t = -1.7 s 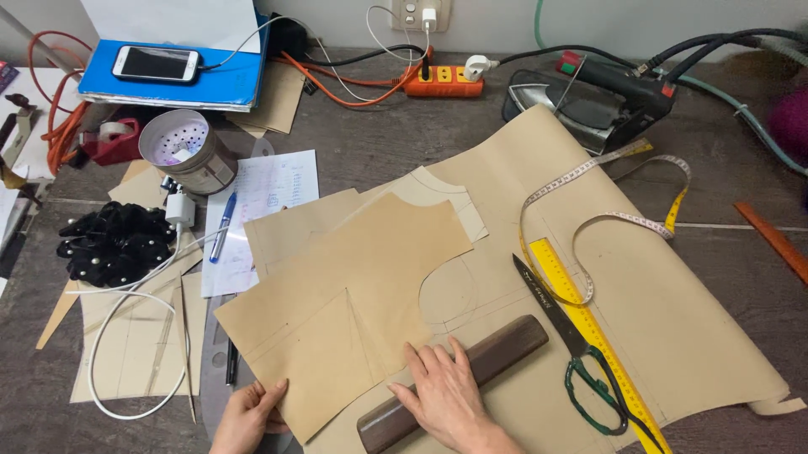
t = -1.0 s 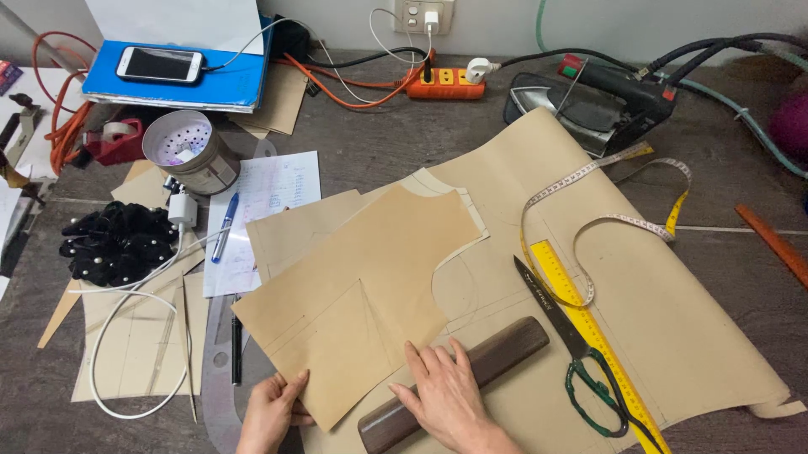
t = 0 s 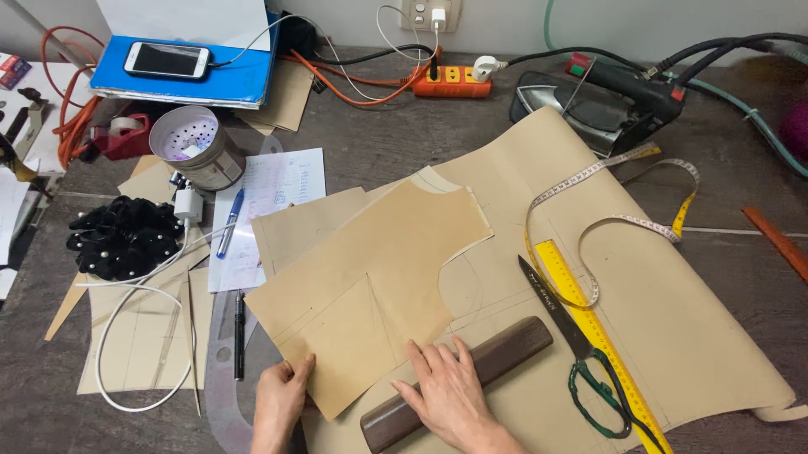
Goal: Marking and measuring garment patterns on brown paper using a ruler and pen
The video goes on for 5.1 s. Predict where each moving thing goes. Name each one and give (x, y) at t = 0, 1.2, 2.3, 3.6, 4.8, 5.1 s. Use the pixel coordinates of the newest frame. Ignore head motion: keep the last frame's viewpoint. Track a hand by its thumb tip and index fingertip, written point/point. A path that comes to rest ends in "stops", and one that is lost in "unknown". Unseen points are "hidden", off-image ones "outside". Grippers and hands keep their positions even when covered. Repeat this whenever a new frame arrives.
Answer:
tan and cream bodice pattern with fanned darts: (369, 290) (366, 286) (365, 280) (356, 276) stops
left hand: (312, 357)/(316, 379) (306, 353)/(304, 376) (302, 348)/(301, 370) (299, 341)/(293, 367) (301, 343)/(301, 364) (300, 344)/(301, 364)
right hand: (394, 383)/(410, 341) (398, 397)/(406, 375) (408, 388)/(413, 382) (407, 387)/(413, 381) (607, 333)/(603, 323) (622, 370)/(623, 364)

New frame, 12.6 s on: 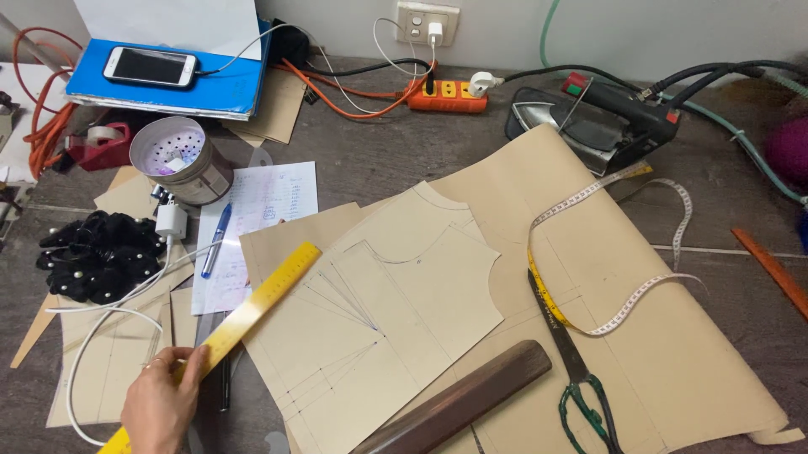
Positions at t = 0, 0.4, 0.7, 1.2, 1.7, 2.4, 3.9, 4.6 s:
tan and cream bodice pattern with fanned darts: (383, 330) (383, 330) (383, 330) (383, 330) (379, 319) (199, 204) (236, 266) (252, 246)
cream bodice pattern with single dart: (404, 221) (404, 221) (404, 221) (404, 221) (404, 221) (404, 221) (404, 221) (380, 286)
yellow ruler: (208, 353) (104, 339) (236, 346) (549, 287) (564, 289) (577, 282) stops
left hand: (202, 349)/(195, 363) (106, 353)/(99, 362) (260, 376)/(252, 364) (354, 444)/(331, 395) (316, 437)/(331, 399) (46, 384)/(41, 346) (274, 362)/(290, 324) (365, 249)/(358, 220)

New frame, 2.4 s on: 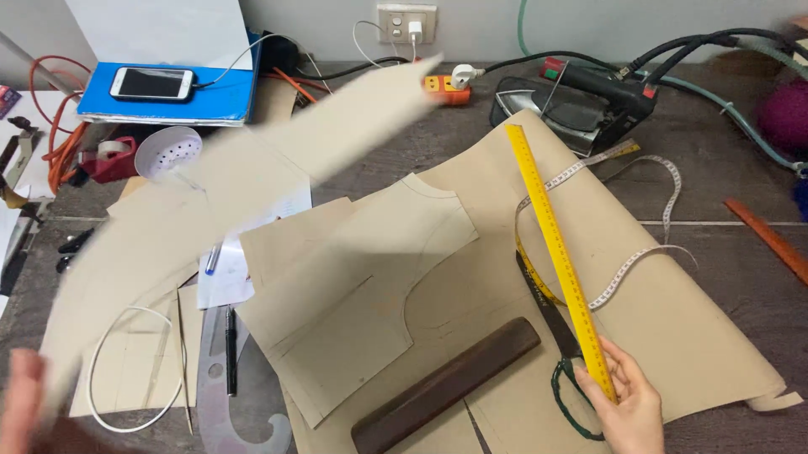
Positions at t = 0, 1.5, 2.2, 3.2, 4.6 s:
tan and cream bodice pattern with fanned darts: (196, 208) (236, 263) (338, 239) stops
cream bodice pattern with single dart: (353, 290) (353, 290) (371, 279) (392, 240) (255, 291)
left hand: (64, 379)/(58, 345) (274, 356)/(288, 319) (358, 245)/(350, 217) (362, 174)/(358, 176) (215, 257)/(186, 247)

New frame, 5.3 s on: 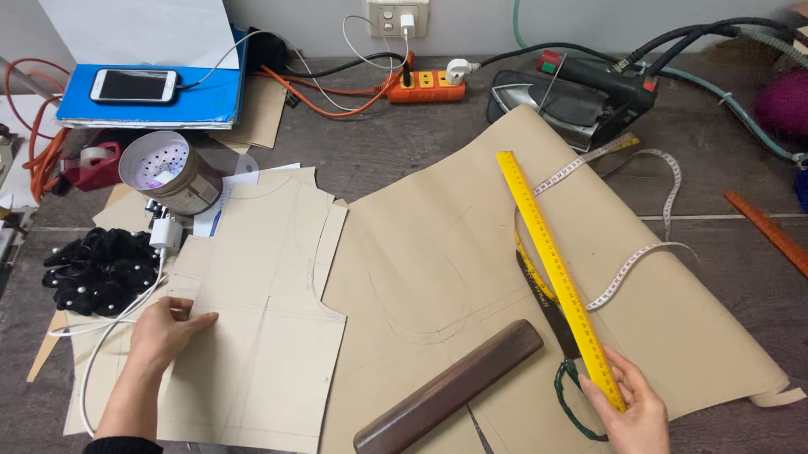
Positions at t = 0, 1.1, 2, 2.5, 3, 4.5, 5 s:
cream bodice pattern with single dart: (259, 309) (232, 319) stops
yellow ruler: (559, 280) (405, 313) (280, 294) (361, 343) (396, 385) (500, 430) (470, 427)
white and yellow tape measure: (555, 178) (555, 178) (550, 176) (637, 219) outside outside outside
green-handled scissors: (569, 349) (569, 349) (569, 349) (569, 349) (569, 349) outside (775, 300)
left hand: (216, 316)/(191, 314) (425, 393)/(417, 360) (268, 352)/(278, 357) (329, 402)/(345, 410) (380, 453)/(393, 450) outside outside
right hand: (583, 382)/(602, 350) (469, 422)/(477, 373) (575, 318)/(569, 294) (729, 255)/(726, 253) outside (802, 311)/outside (773, 310)/(792, 303)

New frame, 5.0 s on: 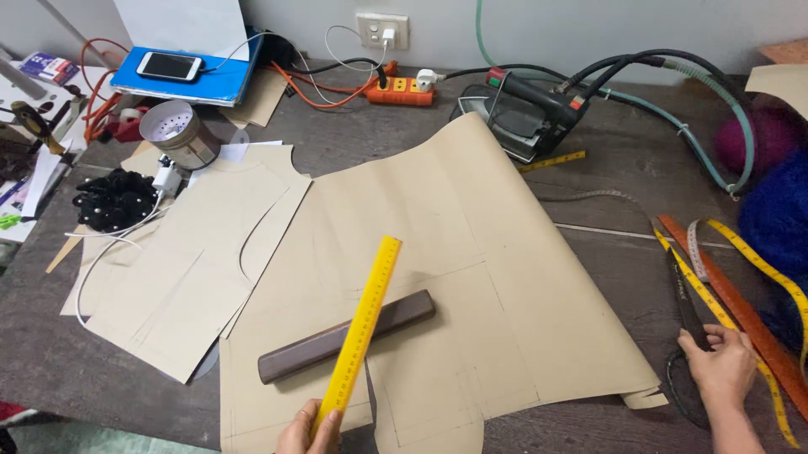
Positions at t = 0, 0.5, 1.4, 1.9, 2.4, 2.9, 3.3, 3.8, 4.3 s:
yellow ruler: (350, 363) (329, 359) (271, 340) (298, 299) stops
green-handled scissors: (692, 325) (691, 329) (684, 341) stops
dark brown wooden bar: (347, 337) (347, 337) (346, 336) (342, 337) (346, 339) (399, 368) (527, 417) stops
left hand: (335, 411)/(337, 417) (319, 405)/(323, 421) (251, 356)/(258, 349) (312, 293)/(313, 297) (346, 296)/(358, 290) (347, 299)/(359, 292) (348, 295)/(356, 294) (336, 302)/(347, 293) (294, 312)/(298, 299)
right hand: (685, 333)/(705, 329) (684, 332)/(704, 328) (371, 364)/(361, 326) (346, 350)/(341, 311) (359, 350)/(338, 317) (400, 387)/(391, 349) (512, 434)/(524, 396) (442, 361)/(447, 349) (368, 342)/(359, 321)

